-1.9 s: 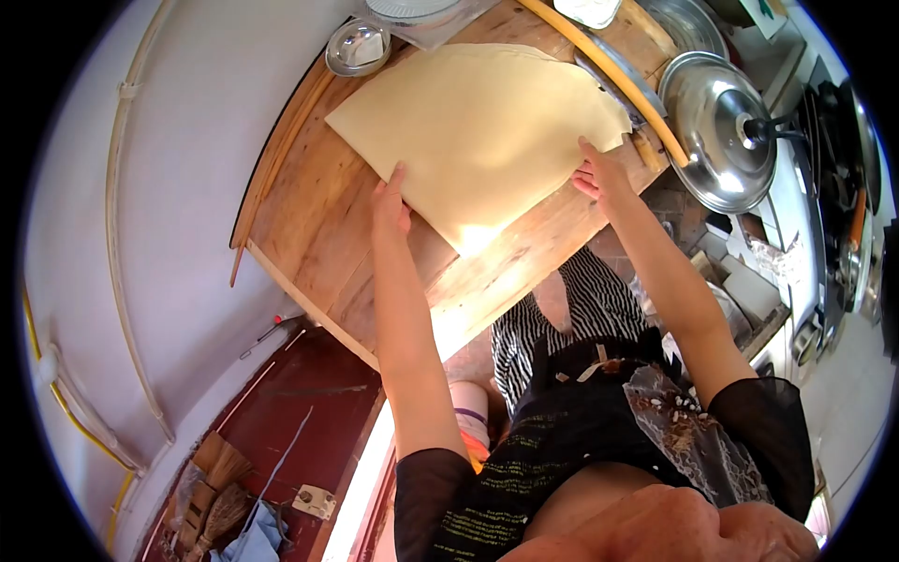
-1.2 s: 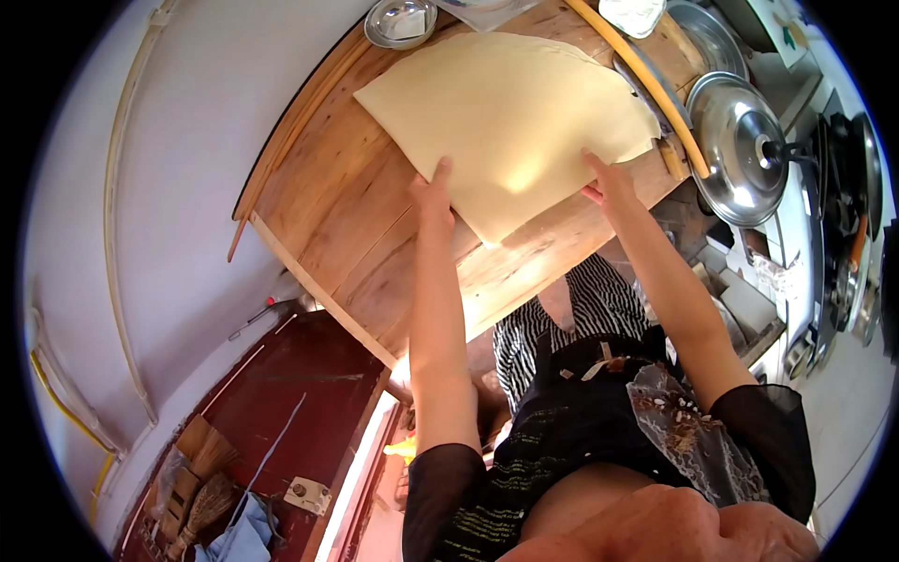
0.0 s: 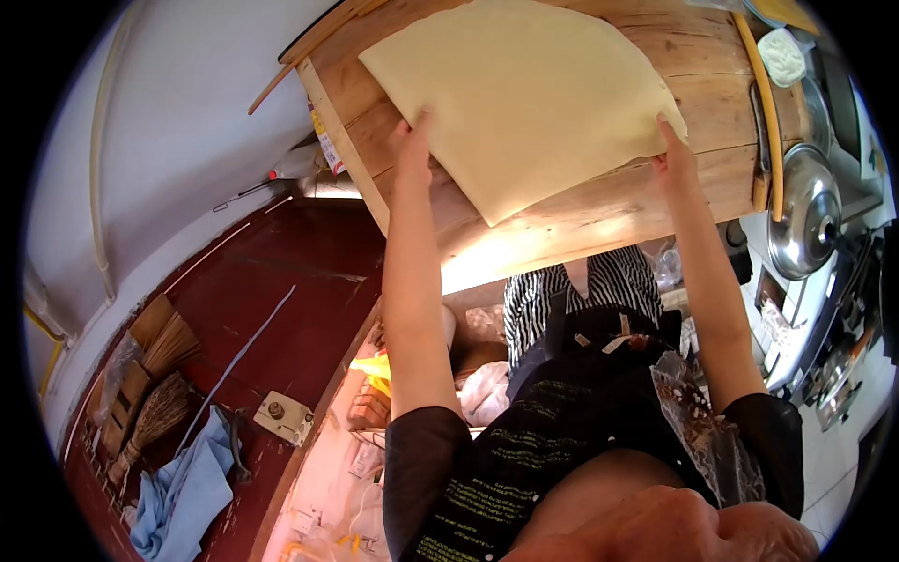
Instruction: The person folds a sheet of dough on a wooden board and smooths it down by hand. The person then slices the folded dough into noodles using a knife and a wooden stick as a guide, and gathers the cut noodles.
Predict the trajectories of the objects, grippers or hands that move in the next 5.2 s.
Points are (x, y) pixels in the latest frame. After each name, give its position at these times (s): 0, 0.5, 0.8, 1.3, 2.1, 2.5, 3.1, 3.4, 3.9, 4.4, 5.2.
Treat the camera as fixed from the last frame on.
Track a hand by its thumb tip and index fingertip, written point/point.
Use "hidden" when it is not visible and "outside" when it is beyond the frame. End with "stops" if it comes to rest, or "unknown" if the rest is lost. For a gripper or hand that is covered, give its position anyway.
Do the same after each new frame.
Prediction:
folded dough sheet: (520, 98) (503, 105) (507, 102) (480, 104) stops
wooden rolling pin: (768, 110) (768, 110) (768, 110) (768, 110) (738, 77) (705, 89) (676, 127) (592, 140) (519, 109) (503, 168) (494, 203)
cleaver with wooden handle: (760, 140) (760, 140) (760, 140) (760, 140) (760, 140) (760, 140) (763, 112) (711, 88) (561, 71) (536, 141) (521, 174)
left hand: (427, 110)/(428, 113) (444, 154)/(440, 153) (452, 193)/(444, 198) (480, 130)/(508, 100) (555, 147)/(545, 133) (701, 117)/(686, 104) (706, 164)/(683, 157) (631, 171)/(612, 172) (559, 94)/(542, 83) (529, 161)/(526, 162) (513, 190)/(517, 194)
right hand: (656, 119)/(659, 115) (639, 136)/(642, 137) (670, 121)/(674, 115) (572, 116)/(568, 98) (763, 156)/(774, 146) (719, 177)/(734, 164) (748, 166)/(762, 151) (718, 162)/(727, 139) (633, 144)/(629, 116) (679, 69)/(682, 52) (661, 39)/(652, 13)

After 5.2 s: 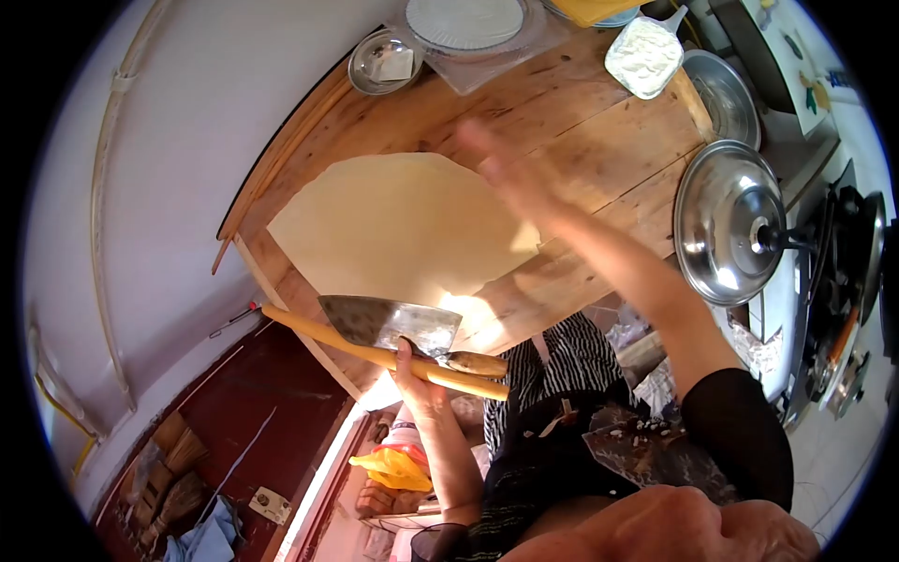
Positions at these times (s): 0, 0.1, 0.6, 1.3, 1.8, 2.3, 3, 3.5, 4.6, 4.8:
wooden rolling pin: (379, 357) (377, 363) (382, 368) (386, 372) (340, 363) (453, 346) (489, 255) (520, 225) (517, 213) (515, 212)
cleaver with wooden handle: (399, 327) (396, 334) (393, 337) (395, 332) (403, 282) (514, 259) (584, 224) (577, 226) (539, 188) (550, 252)
left hand: (398, 340)/(403, 341) (397, 344)/(401, 343) (397, 347)/(401, 341) (392, 348)/(388, 332) (407, 309)/(392, 315) (521, 293)/(500, 284) (520, 251)/(495, 250) (521, 194)/(479, 166) (509, 193)/(478, 163) (507, 195)/(478, 164)
right hand: (502, 149)/(495, 115) (525, 116)/(531, 85) (615, 210)/(630, 181) (535, 282)/(556, 250) (457, 397)/(445, 374) (544, 349)/(547, 312) (603, 283)/(604, 253) (605, 292)/(611, 253) (573, 254)/(564, 207) (587, 330)/(585, 290)

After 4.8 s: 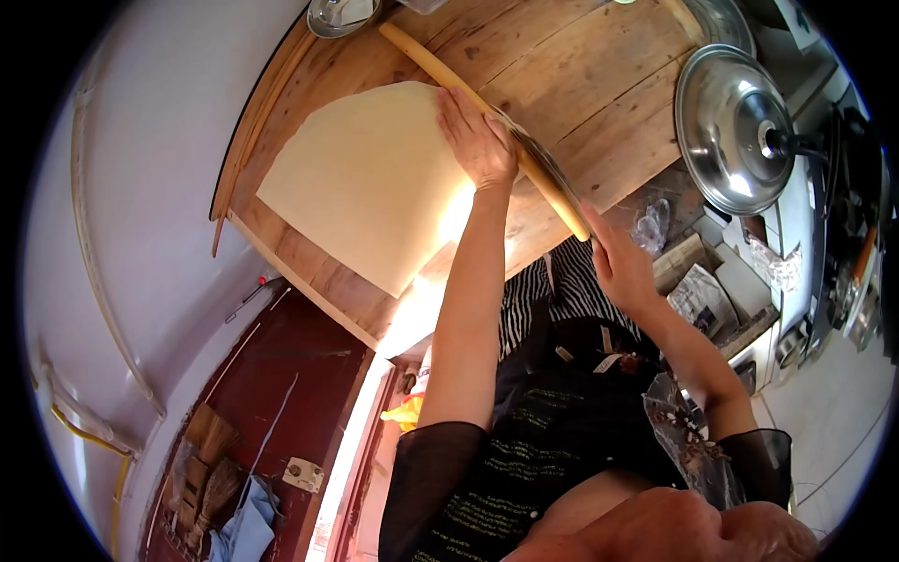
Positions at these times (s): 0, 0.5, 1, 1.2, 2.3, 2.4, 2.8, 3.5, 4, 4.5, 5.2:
wooden rolling pin: (494, 122) (491, 124) (483, 119) (486, 124) (488, 129) (490, 135) (483, 128) (482, 131) (475, 130) stops
cleaver with wooden handle: (545, 166) (470, 73) (528, 152) (454, 74) (456, 68) (487, 87) (542, 185) (519, 163) (430, 73) (523, 179) (515, 175)
left hand: (490, 114)/(453, 89) (489, 117)/(453, 90) (485, 119)/(455, 91) (490, 116)/(452, 90) (488, 123)/(454, 95) (489, 129)/(453, 100) (482, 128)/(450, 101) (481, 133)/(454, 102) (484, 127)/(457, 101) (476, 135)/(445, 108) (478, 138)/(450, 110)
right hand: (596, 244)/(587, 200) (524, 123)/(493, 79) (578, 230)/(565, 186) (508, 122)/(482, 76) (510, 123)/(489, 79) (540, 131)/(512, 92) (589, 254)/(579, 213) (570, 231)/(557, 186) (485, 125)/(460, 84) (565, 253)/(554, 209) (562, 247)/(548, 204)

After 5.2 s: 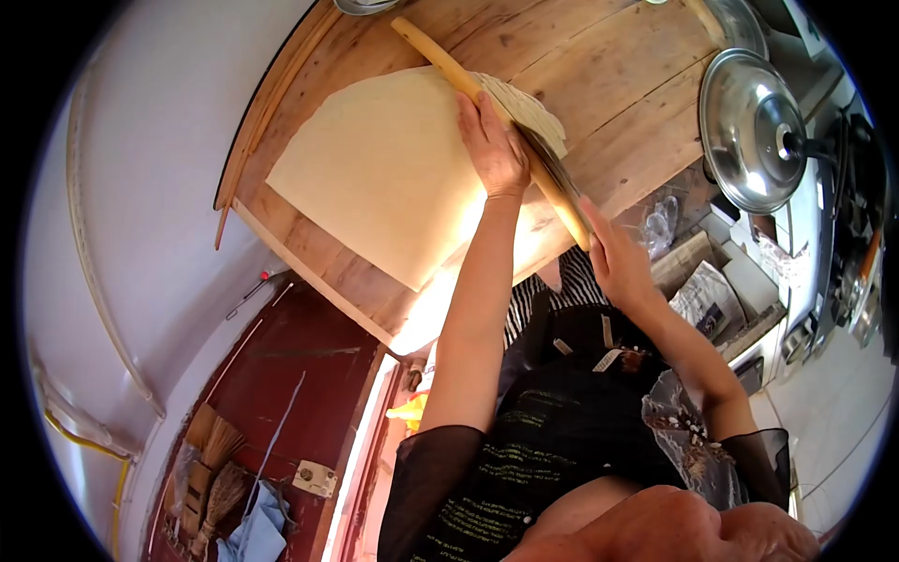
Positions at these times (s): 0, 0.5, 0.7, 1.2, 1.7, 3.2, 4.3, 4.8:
wooden rolling pin: (504, 124) (495, 120) (494, 123) (492, 125) (491, 131) (477, 123) (475, 141) (468, 132)
cleaver with wooden handle: (549, 164) (454, 51) (516, 121) (451, 65) (520, 142) (429, 57) (485, 139) (418, 66)
left hand: (509, 126)/(481, 96) (505, 121)/(473, 95) (500, 129)/(468, 100) (504, 123)/(467, 98) (479, 106)/(433, 84) (473, 105)/(438, 83) (462, 124)/(441, 95) (469, 114)/(442, 92)
right hand: (595, 239)/(584, 195) (508, 100)/(483, 61) (572, 192)/(557, 142) (504, 117)/(482, 77) (573, 217)/(565, 171) (487, 118)/(462, 71) (544, 198)/(524, 152) (473, 120)/(454, 76)

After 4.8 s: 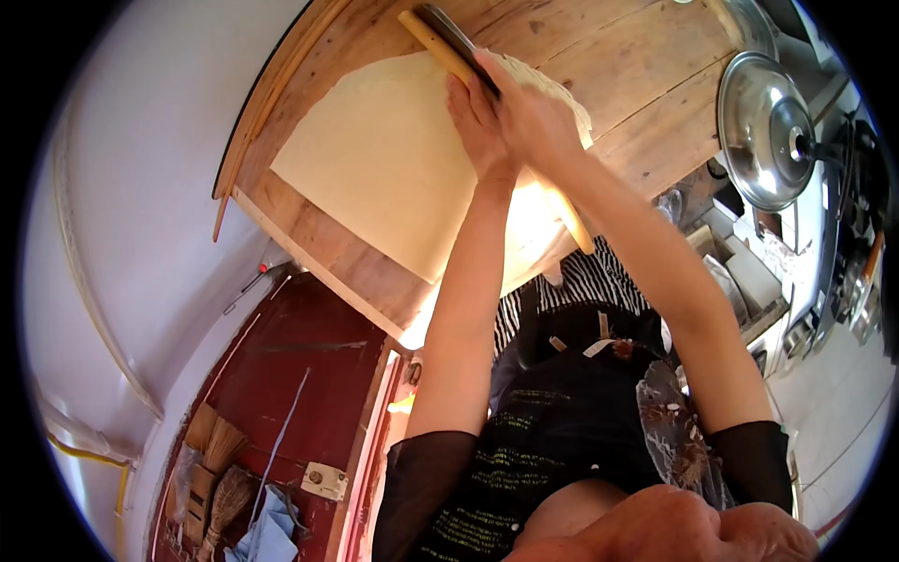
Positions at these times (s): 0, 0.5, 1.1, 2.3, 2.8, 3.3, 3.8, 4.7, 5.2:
wooden rolling pin: (503, 119) (510, 132) (507, 137) (493, 129) (482, 160) (440, 224) stops
cleaver with wooden handle: (455, 45) (554, 176) (509, 109) (480, 97) (596, 73) (693, 71) (695, 82) stops
bunch of cut noodles: hidden (542, 112) (542, 112) (542, 112) (542, 112) (542, 112) (539, 128) (519, 114) (529, 121)
left hand: (500, 100)/(471, 76) (495, 113)/(467, 84) (492, 118)/(467, 89) (486, 115)/(457, 90) (469, 148)/(423, 121) (556, 218)/(534, 192) (582, 195)/(543, 182) (539, 139)/(535, 141) (553, 144)/(523, 144)
right hand: (509, 107)/(491, 59) (592, 252)/(586, 209) (566, 179)/(548, 127) (534, 175)/(519, 130) (626, 151)/(623, 101) (686, 132)/(696, 105) (613, 111)/(613, 88) (540, 128)/(560, 125) (555, 128)/(564, 119)

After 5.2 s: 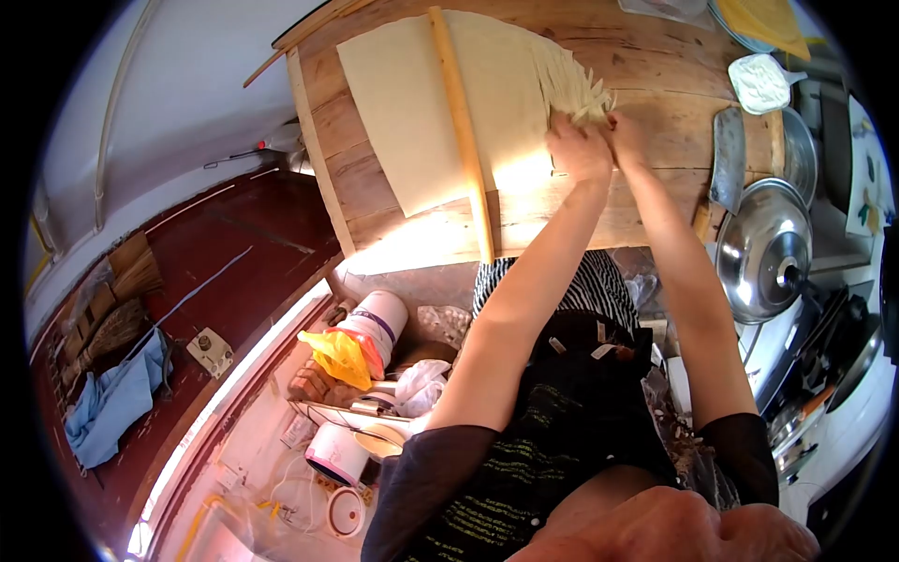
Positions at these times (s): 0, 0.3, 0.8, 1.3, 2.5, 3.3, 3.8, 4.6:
wooden rolling pin: (465, 132) (465, 132) (465, 132) (465, 132) (465, 132) (461, 108) (596, 83) (594, 86)
bunch of cut noodles: (579, 98) (592, 99) (593, 92) (598, 73) (634, 123) (629, 83) stops
left hand: (587, 127)/(562, 117) (585, 123)/(549, 103) (578, 110)/(546, 97) (615, 68)/(620, 74) (574, 134)/(566, 120) (374, 113)/(366, 115) (376, 80)/(375, 80) (375, 102)/(371, 100)
right hand: (595, 119)/(604, 120) (625, 110)/(636, 110) (628, 97)/(637, 99) (621, 72)/(615, 89) (602, 36)/(597, 20) (478, 187)/(500, 184) (587, 150)/(604, 145) (531, 128)/(543, 122)

